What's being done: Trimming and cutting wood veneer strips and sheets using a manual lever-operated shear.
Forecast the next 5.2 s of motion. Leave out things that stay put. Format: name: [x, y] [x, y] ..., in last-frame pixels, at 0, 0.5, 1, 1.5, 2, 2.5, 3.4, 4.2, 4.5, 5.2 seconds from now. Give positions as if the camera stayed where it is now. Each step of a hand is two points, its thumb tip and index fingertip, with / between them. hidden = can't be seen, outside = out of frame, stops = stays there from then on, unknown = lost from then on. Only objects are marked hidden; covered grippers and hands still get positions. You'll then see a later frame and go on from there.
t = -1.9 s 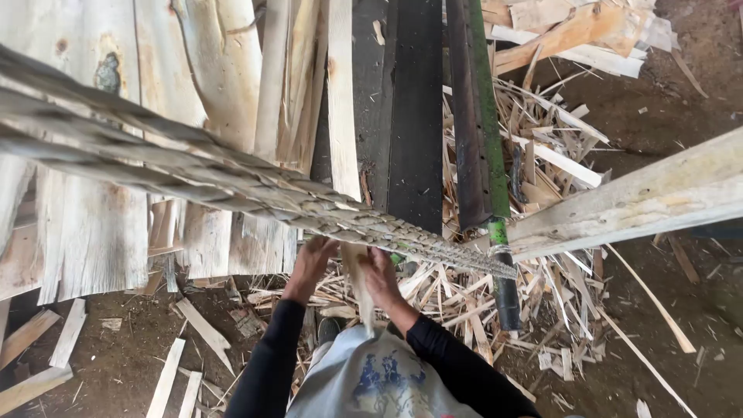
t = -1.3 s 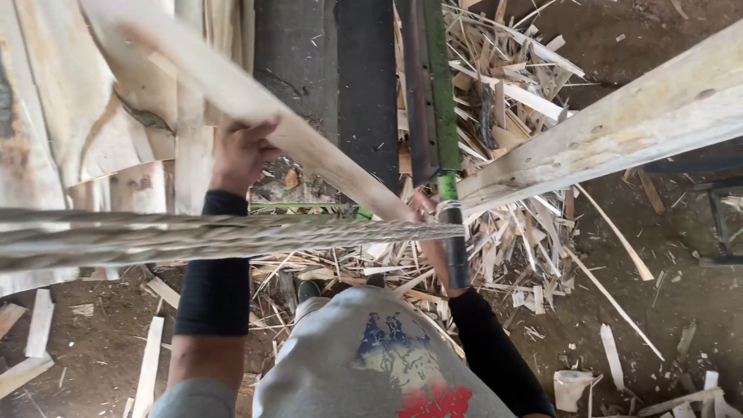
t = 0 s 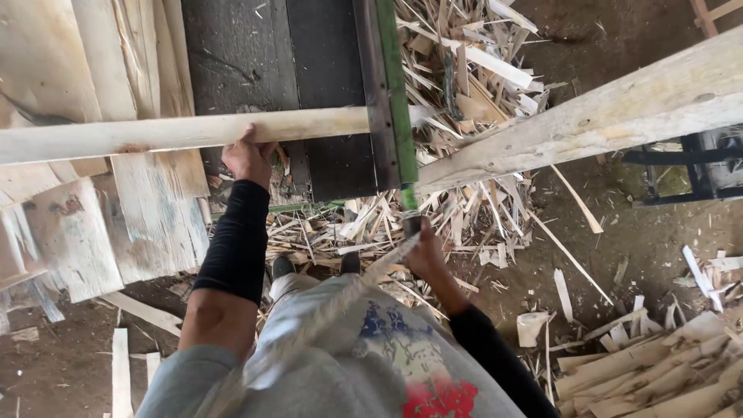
green shear blade lever with black handle: [390, 104] [365, 66] [347, 35] [347, 35] [347, 35] [347, 35] [393, 43] [381, 46] [380, 43] [363, 60]
veneer strip with brown knot: [174, 134] [62, 165] [76, 201] outside outside stops
long pale veneer strip: hidden hidden hidden hidden [87, 2] [232, 32] [329, 72] [337, 88] [339, 89] [338, 99]
left hand: [250, 126]/[251, 127] [241, 172]/[245, 170] [210, 226]/[206, 219] outside [126, 166]/[125, 153] [260, 211]/[263, 208] [336, 247]/[323, 214] [347, 242]/[334, 213] [353, 244]/[340, 214] [355, 236]/[342, 210]
right hand: [411, 233]/[408, 228] [416, 241]/[417, 224] [368, 252]/[363, 234] [337, 246]/[330, 237] [322, 253]/[313, 242] [334, 246]/[332, 238] [409, 258]/[423, 218] [415, 257]/[422, 222] [418, 259]/[426, 219] [412, 256]/[419, 229]

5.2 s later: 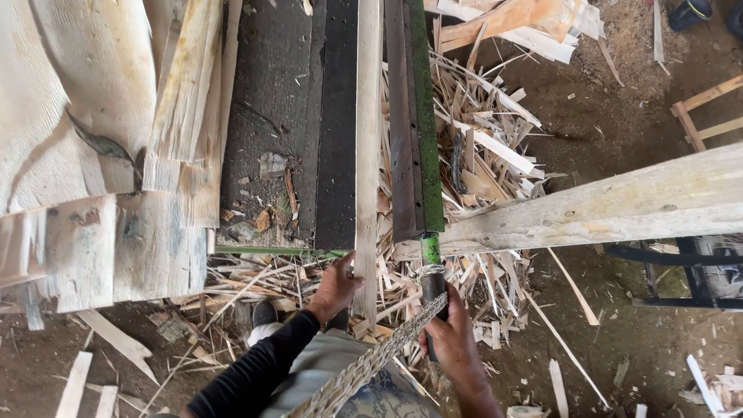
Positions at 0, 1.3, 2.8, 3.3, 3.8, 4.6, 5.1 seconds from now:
green shear blade lever with black handle: [416, 134] [397, 150] [417, 148] [417, 148] [408, 170] [395, 174] [382, 167]
long pale veneer strip: [368, 151] [372, 140] [348, 142] [295, 143] [198, 177] [202, 171] [198, 166]
left hand: [362, 279]/[353, 252] [367, 239]/[359, 208] [355, 254]/[356, 234] [294, 139]/[292, 128] [238, 177]/[230, 170] [273, 176]/[266, 171] [287, 178]/[281, 174]
right hand: [420, 308]/[429, 283] [398, 308]/[412, 282] [356, 293]/[356, 273] [385, 287]/[384, 275] [424, 300]/[439, 261] [400, 309]/[413, 276] [386, 304]/[399, 283]

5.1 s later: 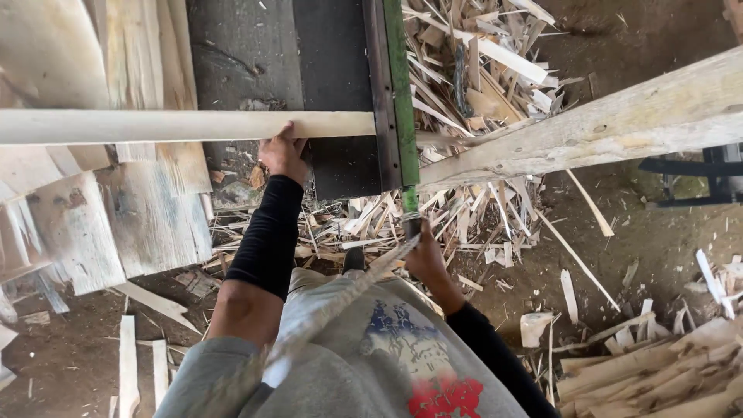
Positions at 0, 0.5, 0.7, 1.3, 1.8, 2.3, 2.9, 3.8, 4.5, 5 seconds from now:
green shear blade lever with black handle: [392, 102] [376, 33] [374, 27] [438, 266] [398, 65] stops
long pale veneer strip: [186, 127] [112, 133] [82, 143] outside outside stops
tapered yellowish split veneer piece: [134, 52] [134, 52] [134, 52] [134, 52] outside outside outside [280, 110] [363, 79] outside
left hand: [288, 128]/[281, 124] [281, 185]/[270, 180] [241, 207]/[225, 199] outside [183, 119]/[150, 96] [168, 103]/[130, 88] [225, 138]/[225, 136] [292, 228]/[293, 218] [348, 183]/[343, 170] [527, 99]/[507, 54]
right hand: [408, 250]/[420, 228] [424, 246]/[427, 233] [437, 240]/[428, 225] [458, 250]/[429, 223] [403, 296]/[388, 264] [381, 259]/[354, 240] [339, 252]/[327, 237] [312, 234]/[309, 225] [344, 285]/[336, 276] [357, 276]/[333, 259]

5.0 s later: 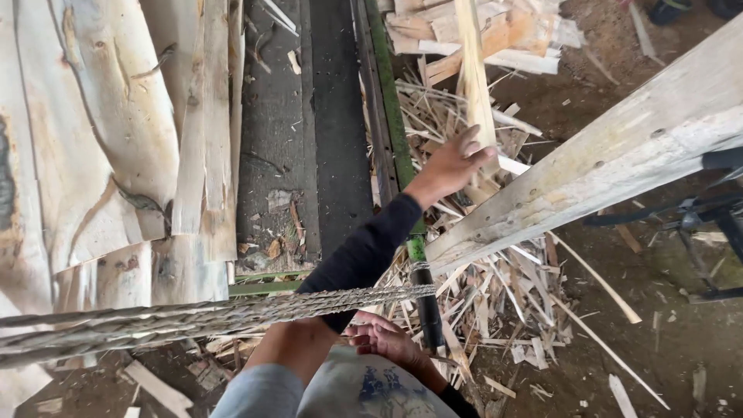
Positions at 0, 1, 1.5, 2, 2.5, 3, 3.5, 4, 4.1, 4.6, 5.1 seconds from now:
green shear blade lever with black handle: [392, 139] [392, 139] [392, 139] [392, 139] [392, 139] [392, 139] [392, 139] [392, 139] [390, 175] [404, 176] [392, 181]
beige grained veneer strip: [192, 139] [192, 139] [192, 139] [191, 111] [196, 119] [259, 152] [263, 177] [193, 209] [201, 220] [229, 224] [195, 224]
left hand: [487, 153]/[469, 127] [232, 231]/[198, 227] [240, 211]/[211, 193] [242, 209]/[227, 207] [243, 211]/[237, 209] [301, 269]/[306, 266] [271, 185]/[278, 177] [241, 209]/[243, 209] [248, 215]/[248, 217] [288, 214]/[290, 214] [289, 212]/[289, 211]
right hand: [378, 324]/[356, 314] [352, 336]/[347, 330] [354, 334]/[349, 325] [346, 327]/[343, 320] [327, 308]/[326, 301] [317, 260]/[324, 254] [361, 327]/[358, 317] [445, 253]/[437, 242] [445, 277]/[432, 248] [440, 302]/[448, 241] [416, 309]/[429, 281]

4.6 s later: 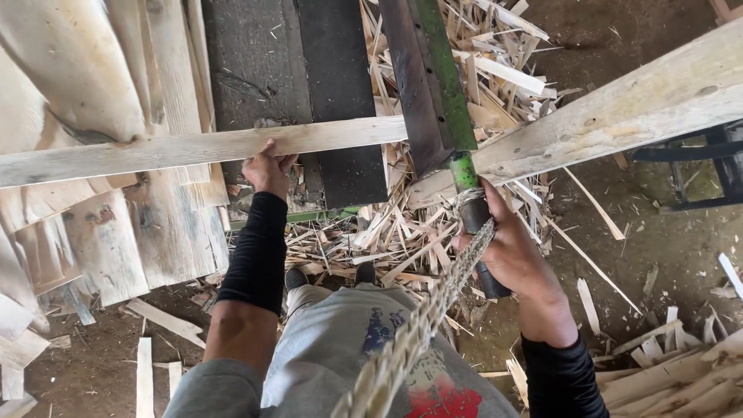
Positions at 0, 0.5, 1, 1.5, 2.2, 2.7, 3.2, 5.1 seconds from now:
green shear blade lever with black handle: [430, 93] [399, 101] [394, 65] [374, 41] [388, 48] stops
beige grained veneer strip: [203, 149] [160, 147] [204, 165] [212, 194] outside outside stops
veneer strip with reddish stains: hidden hidden outside outside outside outside [166, 38] [182, 139]
left hand: [270, 138]/[273, 140] [271, 137]/[271, 135] [278, 205]/[286, 201] [284, 236]/[272, 228] [3, 222]/outside [222, 165]/[180, 153] [209, 161]/[213, 155] [3, 85]/outside
right hand: [454, 241]/[467, 174] [415, 245]/[428, 217] [436, 238]/[437, 215] [446, 240]/[421, 234] [336, 241]/[325, 236] [347, 256]/[340, 247] [356, 260]/[343, 247] [437, 228]/[428, 217]

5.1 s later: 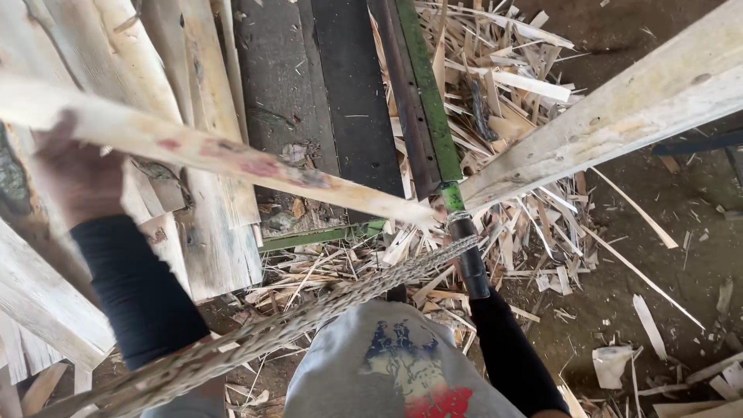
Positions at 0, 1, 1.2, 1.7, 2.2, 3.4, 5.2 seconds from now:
green shear blade lever with black handle: [420, 110] [414, 122] [408, 124] [417, 130] [413, 130] [415, 91] [415, 91]
veneer strip with reddish stains: [215, 154] [261, 170] [256, 173] [259, 167] [242, 165] [262, 177] [494, 147]
left hand: [79, 122]/[68, 100] [299, 163]/[301, 157] [322, 161]/[323, 160] [330, 157]/[334, 156] [320, 150]/[321, 147] [299, 229]/[300, 222] [350, 171]/[333, 157]
right hand: [461, 230]/[451, 219] [440, 271]/[452, 236] [436, 270]/[450, 238] [442, 265]/[456, 241] [438, 267]/[454, 232] [389, 268]/[381, 267] [417, 168]/[417, 168]

